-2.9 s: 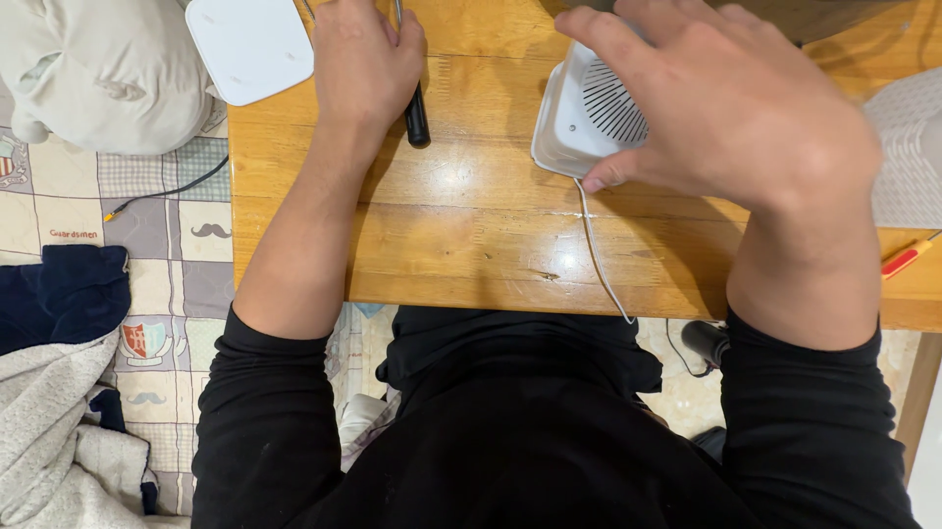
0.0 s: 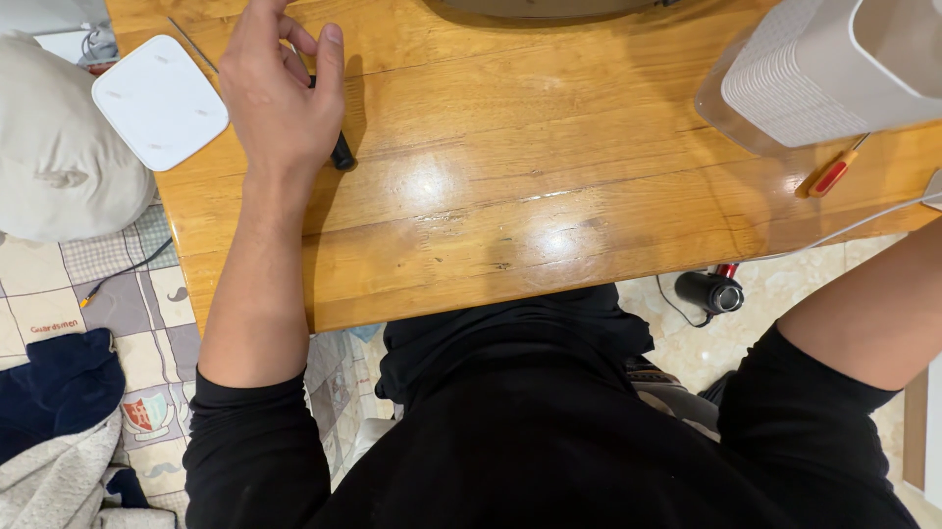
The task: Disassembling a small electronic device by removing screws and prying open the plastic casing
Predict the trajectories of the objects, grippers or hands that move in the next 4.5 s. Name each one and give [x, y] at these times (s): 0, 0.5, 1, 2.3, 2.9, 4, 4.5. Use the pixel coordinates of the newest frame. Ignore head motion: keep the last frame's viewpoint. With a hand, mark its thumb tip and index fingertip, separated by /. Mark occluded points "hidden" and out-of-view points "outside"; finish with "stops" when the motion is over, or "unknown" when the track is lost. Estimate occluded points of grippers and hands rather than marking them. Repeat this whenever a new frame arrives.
white plastic device body with fan and cord: hidden hidden [737, 49] [467, 103] [453, 110] [477, 145] [477, 148]
white square plastic cover: [160, 101] [160, 101] [131, 93] [160, 92] [253, 75] [359, 87] [365, 89]
left hand: [327, 28]/[305, 6] outside [230, 86]/[129, 70] [280, 38]/[288, 58] [346, 68]/[354, 62] [389, 169]/[404, 21] [397, 169]/[408, 26]

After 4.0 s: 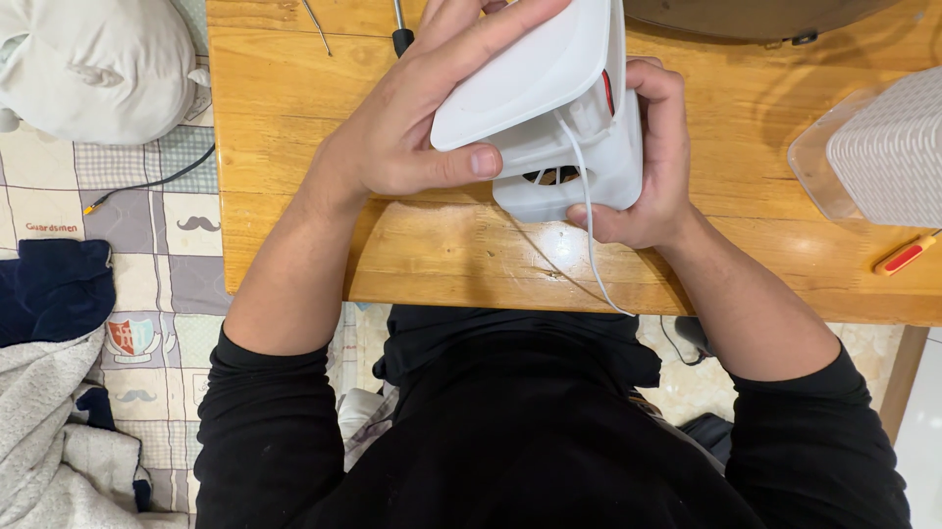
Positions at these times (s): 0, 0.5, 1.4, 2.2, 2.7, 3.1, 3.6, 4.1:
white square plastic cover: [527, 66] [528, 70] [532, 71] [537, 74] [532, 76] [536, 77] [549, 74] [543, 69]
left hand: [499, 159]/outside [505, 160]/[555, 6] [495, 167]/[556, 7] [495, 160]/[560, 13] [498, 167]/[557, 18] [507, 165]/[561, 19] [509, 150]/[569, 20] [529, 145]/[549, 16]

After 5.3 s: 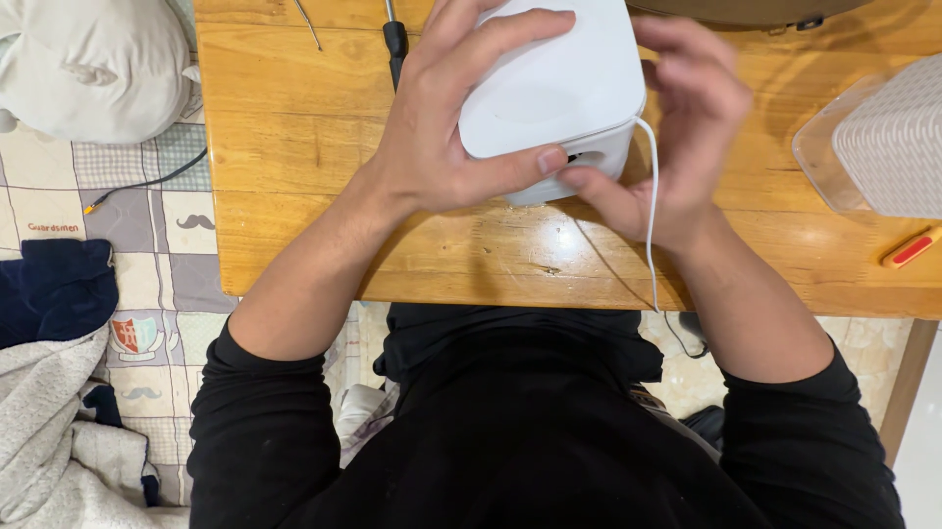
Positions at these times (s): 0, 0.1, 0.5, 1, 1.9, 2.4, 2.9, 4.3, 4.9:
white plastic device body with fan and cord: [577, 150] [578, 150] [572, 153] [571, 160] [573, 169] [621, 160] [623, 166] [633, 154] [646, 125]
white square plastic cover: [553, 73] [553, 74] [552, 70] [553, 77] [561, 83] [572, 88] [571, 88] [546, 136] [575, 101]
left hand: [566, 153]/[558, 22] [564, 154]/[559, 25] [557, 139]/[567, 28] [560, 144]/[570, 32] [559, 137]/[576, 37] [558, 158]/[598, 45] [558, 159]/[591, 40] [481, 30]/[550, 45] [516, 37]/outside
right hand: [571, 174]/[667, 69] [565, 180]/[656, 31] [598, 168]/[632, 33] [596, 162]/[639, 38] [599, 163]/[641, 43] [593, 183]/[649, 60] [599, 185]/[658, 72] [574, 205]/[635, 137] [559, 207]/[661, 135]

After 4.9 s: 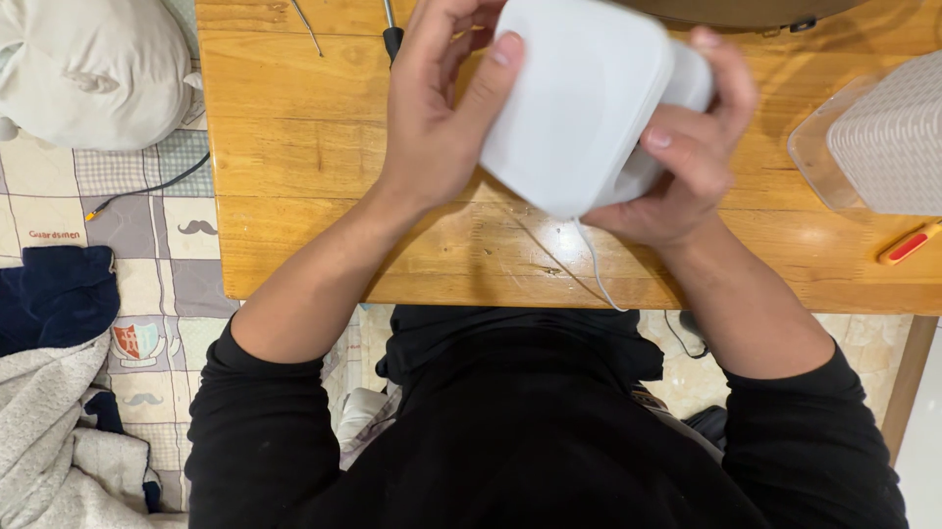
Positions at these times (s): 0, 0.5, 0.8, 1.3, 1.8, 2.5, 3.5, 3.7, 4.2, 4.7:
white plastic device body with fan and cord: [640, 125] [597, 102] [586, 35] [589, 72] [590, 70] [553, 81] [528, 86] [529, 79] [512, 71] [509, 65]
white square plastic cover: [571, 103] [527, 132] [532, 101] [589, 152] [591, 150] [609, 128] [586, 100] [591, 93] [556, 184] [552, 176]
left hand: [512, 41]/outside [471, 9]/[560, 10] [439, 14]/[497, 6] [543, 142]/[585, 97] [524, 130]/[580, 85] [568, 135]/[609, 42] [543, 101]/[571, 17] [547, 113]/[559, 22] [551, 127]/[572, 29] [550, 122]/[556, 18]
right hand: [557, 207]/[656, 135] [560, 210]/[602, 177] [571, 163]/[624, 109] [658, 156]/[634, 105] [662, 149]/[666, 91] [557, 191]/[631, 52] [531, 53]/[599, 32] [549, 32]/[586, 28] [575, 36]/[586, 1] [570, 34]/[583, 27]

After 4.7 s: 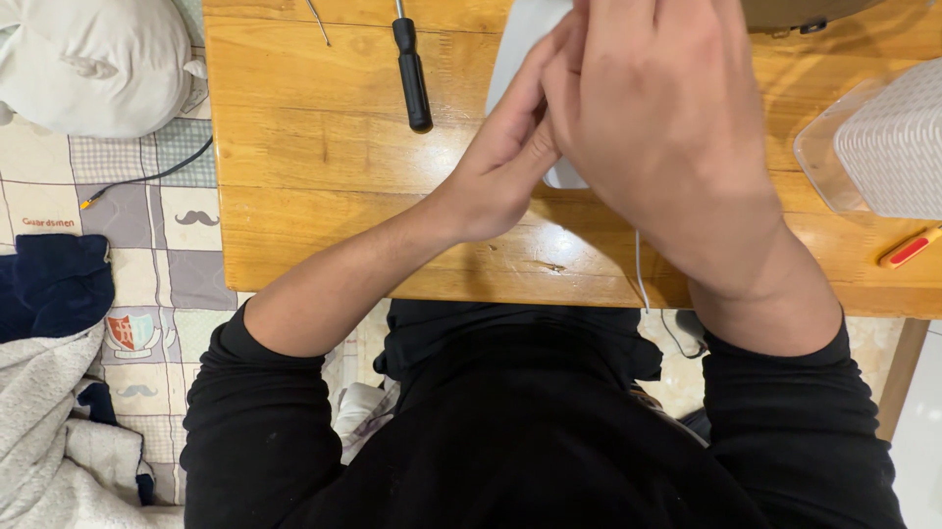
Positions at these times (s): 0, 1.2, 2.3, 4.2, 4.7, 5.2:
white plastic device body with fan and cord: [527, 59] [580, 102] [564, 104] [542, 125] stops
white square plastic cover: [567, 173] [595, 88] [602, 93] [563, 119] stops
black screwdriver handle: [412, 75] hidden [400, 7] [393, 19] [391, 5] outside
metal screwdriver shaft: [399, 9] hidden hidden [545, 4] [587, 73] [506, 22]
left hand: [569, 118]/[575, 12] [532, 58]/outside outside/[390, 20] [416, 17]/[397, 36] [425, 27]/outside [438, 6]/outside
right hand: [591, 29]/[605, 22] [572, 97]/[612, 20] [591, 193]/[570, 83] outside/[612, 86] outside/[556, 48] [523, 41]/[483, 60]

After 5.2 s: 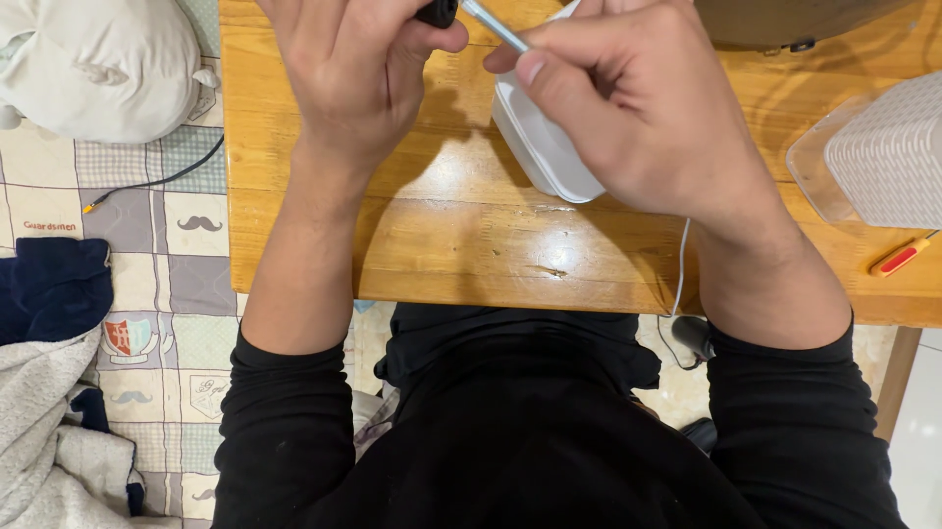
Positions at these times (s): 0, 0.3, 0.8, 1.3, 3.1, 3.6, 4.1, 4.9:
white plastic device body with fan and cord: [542, 132] [542, 132] [542, 132] [542, 132] [542, 132] [566, 129] [569, 107] [575, 114]
white square plastic cover: [559, 129] [559, 129] [559, 129] [559, 129] [559, 129] [587, 104] [570, 81] [573, 84]
black screwdriver handle: [434, 12] [421, 8] [446, 18] hidden hidden [471, 5] [878, 159] hidden
metal screwdriver shaft: [508, 37] [502, 45] [510, 59] [513, 31] [581, 15] [675, 90] [763, 160] [592, 165]
left hand: [446, 20]/outside [444, 3]/[460, 8] [449, 22]/[480, 32] outside/[440, 1] unknown
right hand: [526, 53]/[488, 71] [508, 62]/[511, 98] [507, 76]/[509, 80] [523, 46]/[526, 74] [528, 14]/[528, 86] [725, 30]/[763, 37] [770, 172]/[727, 134] [658, 154]/[656, 181]

